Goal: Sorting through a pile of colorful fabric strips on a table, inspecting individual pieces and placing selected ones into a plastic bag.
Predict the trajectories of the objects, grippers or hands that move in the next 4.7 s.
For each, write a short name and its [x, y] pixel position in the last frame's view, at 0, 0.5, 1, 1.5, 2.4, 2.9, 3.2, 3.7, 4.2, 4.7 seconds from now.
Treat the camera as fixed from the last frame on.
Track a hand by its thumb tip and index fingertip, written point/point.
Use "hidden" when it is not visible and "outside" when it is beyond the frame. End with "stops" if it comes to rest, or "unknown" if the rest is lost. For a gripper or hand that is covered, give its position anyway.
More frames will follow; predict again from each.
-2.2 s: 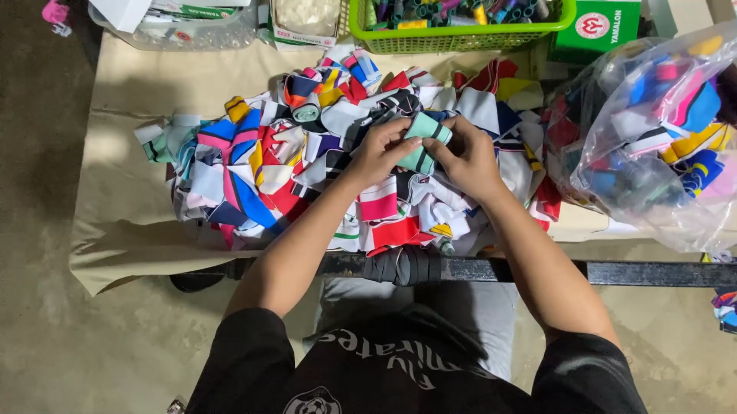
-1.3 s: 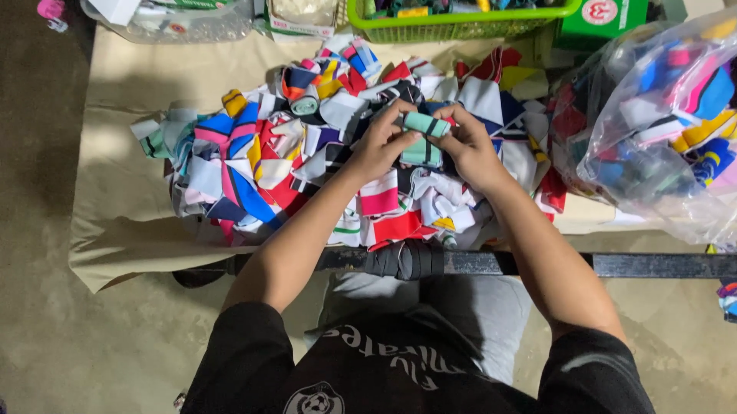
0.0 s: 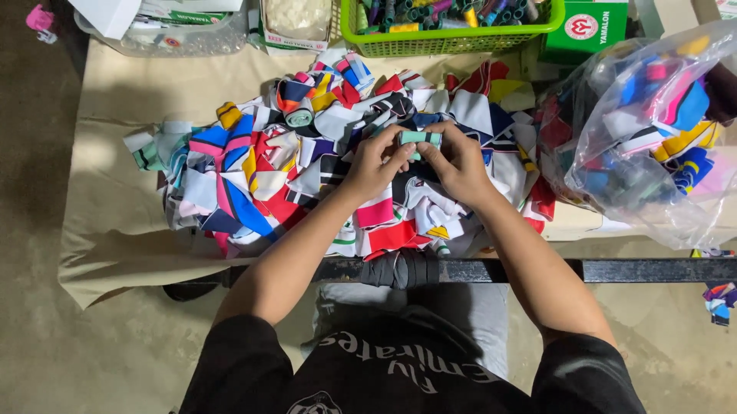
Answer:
mint green fabric roll with black stripe: [420, 140] [420, 140] [419, 141] [417, 147] outside [686, 143] stops
left hand: [413, 146]/[414, 141] [412, 148]/[415, 141] [412, 149]/[415, 142] [408, 143]/[417, 141] [415, 154]/[420, 153] [418, 152]/[421, 154] [416, 155]/[423, 152] [420, 154]/[421, 153] [417, 156]/[422, 156] [422, 165]/[426, 164]
right hand: [422, 144]/[422, 136] [418, 140]/[413, 131] [421, 146]/[410, 133] [421, 142]/[406, 134] outside/[698, 231] [509, 235]/[509, 192] [462, 238]/[456, 209] [457, 157]/[452, 161] [464, 131]/[442, 122] [374, 194]/[396, 180]

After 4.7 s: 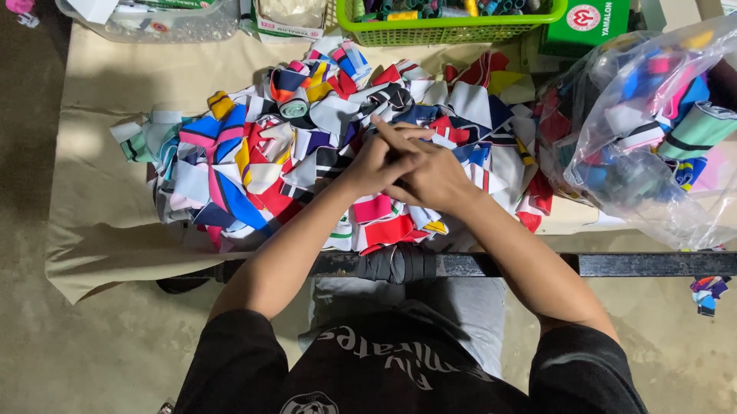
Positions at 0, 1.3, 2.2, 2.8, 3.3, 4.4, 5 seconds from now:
navy blue fabric strip: [421, 116] [421, 116] [420, 140] [418, 142] [414, 139] [395, 124] [450, 78]
left hand: [423, 156]/[426, 155] [391, 119]/[393, 113] [412, 143]/[415, 135] [412, 142]/[413, 136] [411, 140]/[413, 134] [365, 116]/[361, 126] [348, 127]/[350, 123]
right hand: [373, 185]/[395, 171] [468, 113]/[464, 81] [469, 120]/[449, 132] [448, 126]/[435, 118] [443, 124]/[433, 119] [431, 134]/[438, 140] [587, 34]/[568, 62]

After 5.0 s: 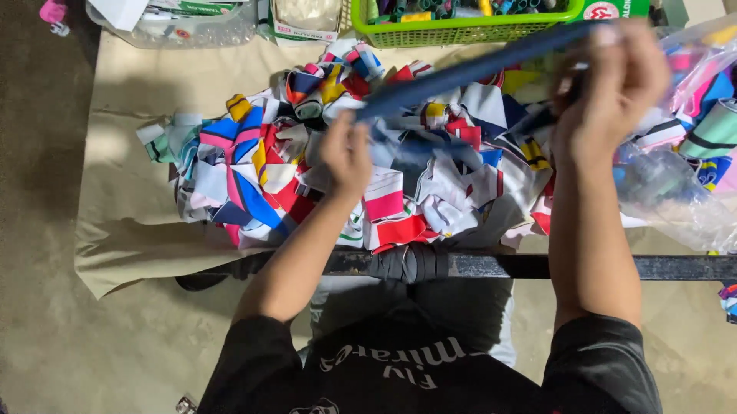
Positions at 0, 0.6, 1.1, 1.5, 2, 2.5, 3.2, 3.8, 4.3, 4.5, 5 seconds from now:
navy blue fabric strip: [461, 76] [403, 130] [437, 106] [408, 114] [414, 116] [425, 114] [425, 114] [425, 114] hidden hidden hidden
left hand: [360, 125]/[362, 122] [362, 112]/[369, 96] [370, 112]/[388, 86] [391, 116]/[390, 115] [401, 125]/[400, 121] [401, 123]/[399, 120] [402, 122]/[399, 120] [461, 145]/[456, 148] [454, 183]/[479, 114] [468, 192]/[465, 115] [429, 141]/[413, 135]
right hand: [602, 31]/[582, 59] [459, 124]/[455, 123] [448, 113]/[447, 108] [406, 149]/[417, 98] [415, 135]/[425, 102] [448, 109]/[451, 102] [440, 254]/[457, 224] [443, 306]/[434, 296] [481, 187]/[485, 129] [516, 134]/[510, 132] [467, 115]/[475, 97]

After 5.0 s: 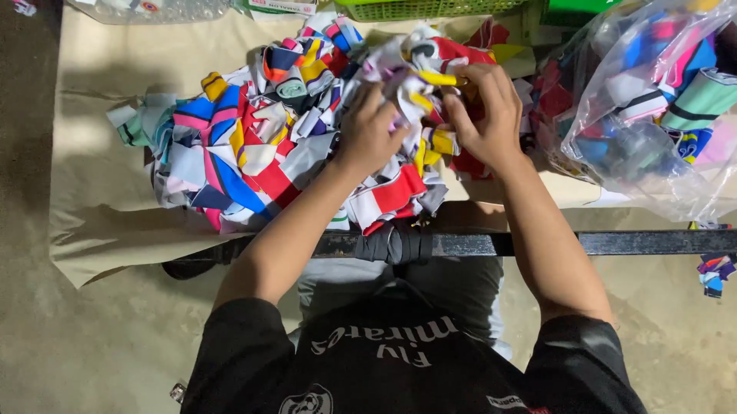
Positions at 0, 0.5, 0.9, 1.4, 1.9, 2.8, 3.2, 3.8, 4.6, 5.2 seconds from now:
pile of colorful fabric strips: [339, 131] [336, 126] [335, 124] [336, 128] [333, 124] [333, 124] [329, 125] [321, 132] [326, 128] [322, 122]
left hand: [413, 123]/[397, 117] [409, 99]/[390, 64] [420, 139]/[429, 100] [441, 139]/[436, 94] [475, 205]/[459, 203] [464, 186]/[461, 183] [354, 203]/[343, 200] [358, 156]/[346, 149] [344, 154]/[348, 154] [325, 130]/[353, 117]
right hand: [449, 93]/[457, 74] [428, 114]/[431, 96] [460, 81]/[454, 42] [479, 91]/[468, 95] [474, 108]/[459, 105] [403, 217]/[422, 219] [385, 218]/[394, 216] [392, 110]/[394, 126] [369, 120]/[360, 116] [337, 88]/[344, 39]

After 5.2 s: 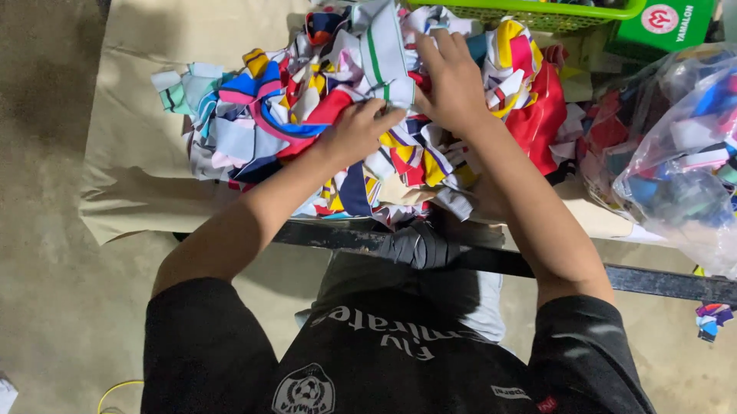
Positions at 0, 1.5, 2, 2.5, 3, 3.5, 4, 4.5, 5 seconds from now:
pile of colorful fabric strips: [373, 115] [369, 110] [377, 116] [378, 112] [377, 113] [377, 107] [368, 111] [361, 105] [359, 112]
turquoise fabric strip with white stripe: hidden hidden hidden hidden hidden hidden hidden [323, 201] [312, 149]
left hand: [369, 122]/[400, 114] [364, 89]/[361, 68] [368, 88]/[366, 69] [408, 156]/[438, 134] [431, 188]/[438, 176] [423, 138]/[418, 111] [385, 132]/[382, 133] [269, 181]/[242, 154] [265, 136]/[257, 103]
right hand: [397, 84]/[411, 35] [370, 138]/[382, 144] [438, 201]/[437, 154] [515, 128]/[500, 113] [474, 140]/[486, 142] [450, 163]/[453, 131] [375, 209]/[367, 195] [317, 190]/[324, 191] [330, 59]/[316, 32]

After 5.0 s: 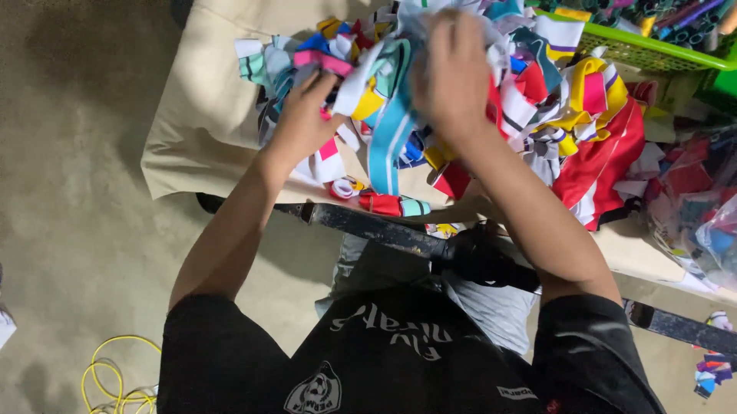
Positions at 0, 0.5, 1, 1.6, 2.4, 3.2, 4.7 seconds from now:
beige table cloth: [205, 140] [205, 140] [205, 140] [205, 140] [205, 140] [202, 138] [220, 135]
turquoise fabric strip with white stripe: [389, 138] [380, 164] stops
small mint green fabric piece: [413, 207] [413, 207] [413, 207] [413, 207] [401, 208] [448, 36] [448, 36]
left hand: [344, 117]/[345, 82] [347, 171]/[305, 155] [357, 185]/[347, 155] [374, 88]/[356, 61] [378, 119]/[357, 111] [423, 218]/[417, 225] [479, 261]/[447, 260]
right hand: [434, 52]/[433, 23] [399, 199]/[403, 200] [399, 198]/[397, 199] [449, 56]/[466, 24] [416, 231]/[422, 217] [480, 173]/[489, 166] [526, 262]/[521, 249]

